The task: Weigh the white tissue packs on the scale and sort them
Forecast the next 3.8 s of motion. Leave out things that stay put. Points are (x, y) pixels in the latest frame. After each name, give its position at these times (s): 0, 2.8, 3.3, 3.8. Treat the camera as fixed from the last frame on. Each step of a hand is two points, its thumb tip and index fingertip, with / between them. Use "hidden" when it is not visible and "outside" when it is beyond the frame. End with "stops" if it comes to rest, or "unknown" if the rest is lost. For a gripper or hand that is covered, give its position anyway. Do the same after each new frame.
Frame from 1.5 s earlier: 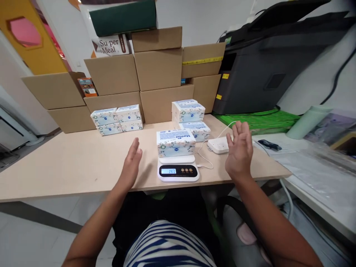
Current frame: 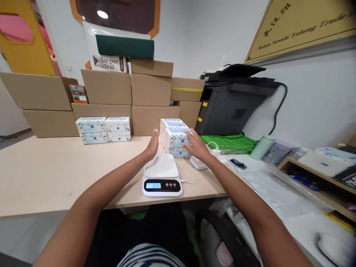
white Manhua tissue pack: (91, 125) (85, 124) (87, 126) (83, 125)
right hand: (183, 143)/(184, 132) (99, 126)/(108, 127) (110, 132)/(112, 137) (104, 122)/(112, 125)

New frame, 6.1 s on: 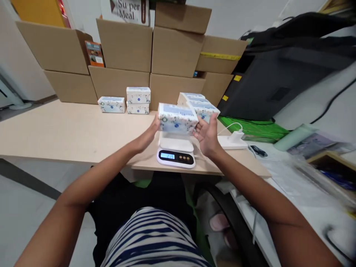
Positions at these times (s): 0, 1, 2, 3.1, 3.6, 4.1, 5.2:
white Manhua tissue pack: (177, 119) (180, 132) stops
left hand: (159, 120)/(164, 116) (159, 125)/(173, 129) (158, 123)/(164, 132) unknown
right hand: (217, 115)/(189, 114) (191, 136)/(191, 127) (191, 136)/(192, 131) (186, 138)/(201, 122) (186, 137)/(200, 120) (187, 137)/(198, 121) (192, 136)/(200, 119)

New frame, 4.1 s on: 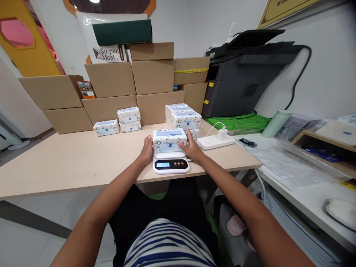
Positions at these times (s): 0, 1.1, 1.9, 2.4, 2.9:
white Manhua tissue pack: (170, 141) (170, 140) (170, 140) (168, 142) (180, 113)
left hand: (150, 134)/(155, 137) (144, 134)/(151, 135) (144, 134)/(149, 133) (130, 134)/(133, 131) (162, 135)/(151, 107)
right hand: (177, 143)/(185, 126) (181, 140)/(186, 124) (182, 140)/(187, 124) (199, 133)/(190, 124) (209, 127)/(197, 118)

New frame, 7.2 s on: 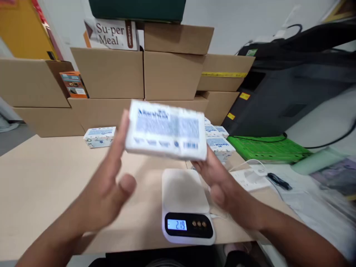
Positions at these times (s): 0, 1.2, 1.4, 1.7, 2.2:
white Manhua tissue pack: (166, 131) (195, 180) stops
left hand: (131, 174)/(127, 117) (125, 181)/(130, 164) (126, 182)/(131, 165) (124, 181)/(131, 164) (123, 184)/(133, 163)
right hand: (206, 186)/(188, 131) (258, 208)/(248, 183) (257, 209)/(249, 183) (264, 204)/(266, 182) (273, 211)/(280, 192)

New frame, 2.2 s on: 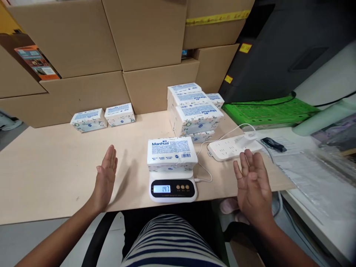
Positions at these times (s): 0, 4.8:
white Manhua tissue pack: (89, 120) (93, 128)
left hand: (97, 163)/(113, 144) (64, 124)/(83, 122)
right hand: (245, 172)/(256, 153) (97, 120)/(108, 118)

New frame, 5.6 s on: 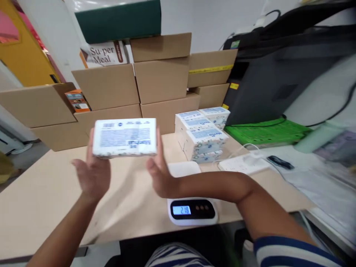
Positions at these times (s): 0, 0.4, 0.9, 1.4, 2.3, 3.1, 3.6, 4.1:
white Manhua tissue pack: (125, 137) (193, 172) (191, 172) (191, 172) (191, 172) (191, 172) (189, 173) (272, 102)
left hand: (74, 160)/(101, 130) (164, 179)/(172, 164) (166, 169)/(178, 162) (158, 170)/(165, 159) (115, 165)/(128, 151) (135, 170)/(146, 161) (172, 196)/(177, 169) unknown
right hand: (145, 157)/(155, 126) (227, 179)/(209, 162) (212, 196)/(202, 168) (227, 187)/(217, 165) (261, 184)/(259, 166) (252, 187)/(252, 168) (230, 210)/(222, 165) (311, 104)/(298, 103)

